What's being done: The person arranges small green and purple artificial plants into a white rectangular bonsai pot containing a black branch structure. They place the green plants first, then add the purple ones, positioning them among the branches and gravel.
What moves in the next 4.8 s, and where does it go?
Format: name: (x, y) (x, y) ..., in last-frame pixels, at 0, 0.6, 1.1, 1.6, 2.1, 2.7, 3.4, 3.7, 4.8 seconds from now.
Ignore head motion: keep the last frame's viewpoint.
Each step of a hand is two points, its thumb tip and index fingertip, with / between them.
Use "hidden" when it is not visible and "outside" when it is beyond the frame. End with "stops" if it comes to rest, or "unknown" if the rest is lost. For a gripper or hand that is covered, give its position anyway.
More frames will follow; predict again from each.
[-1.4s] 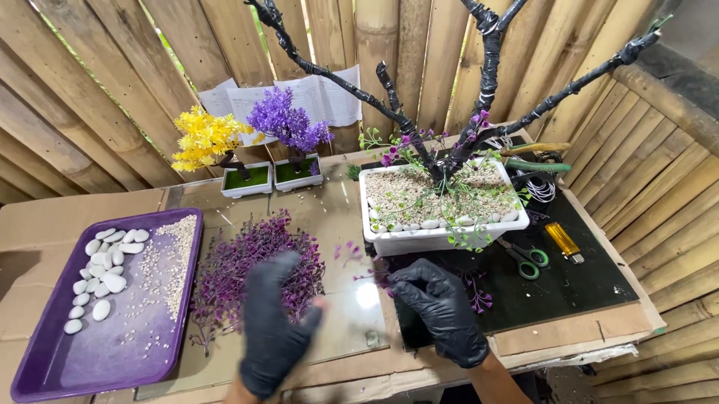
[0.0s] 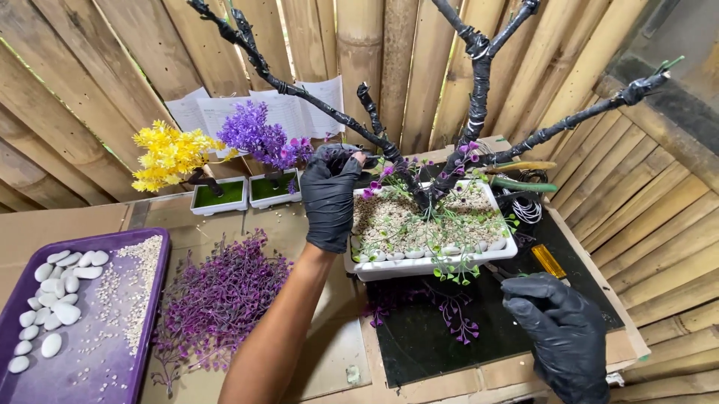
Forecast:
left hand: (361, 153)/(359, 153) (363, 153)/(361, 153) (374, 157)/(374, 156) (373, 156)/(374, 153) (376, 154)/(377, 153) (383, 152)/(379, 154) (381, 151)/(376, 151) (382, 151)/(377, 153) (275, 332)/(274, 282)
right hand: (509, 299)/(510, 288) (500, 300)/(501, 289) (496, 302)/(495, 289) (496, 304)/(494, 292) (486, 239)/(483, 234) (446, 189)/(448, 178) (446, 189)/(450, 175) (444, 192)/(451, 176) (292, 327)/(295, 325)

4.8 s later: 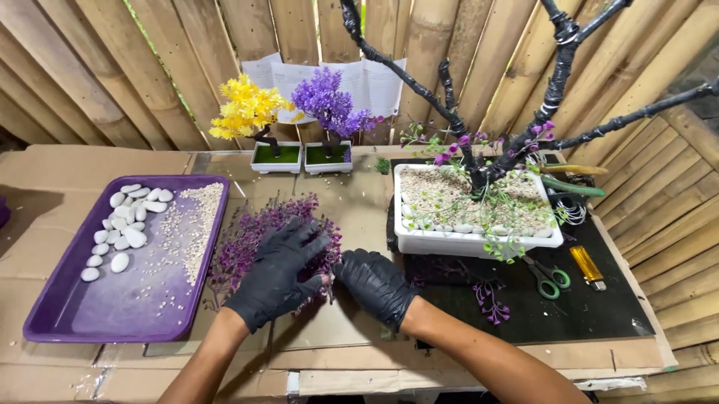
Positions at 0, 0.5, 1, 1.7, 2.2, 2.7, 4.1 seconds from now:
purple artificial flower sprig: (327, 281) (398, 278) (414, 321) (498, 328) (544, 292) (616, 208) (594, 198)
left hand: (326, 276)/(329, 232) (319, 279)/(320, 245) (383, 292)/(393, 278) (454, 287)/(460, 284) (483, 276)/(489, 269) (475, 216)/(481, 193) (470, 198)/(469, 182)
right hand: (339, 276)/(342, 274) (414, 281)/(414, 283) (420, 304)/(424, 311) (466, 302)/(464, 265) (490, 279)/(490, 268) (569, 201)/(563, 196) (553, 185)/(537, 172)

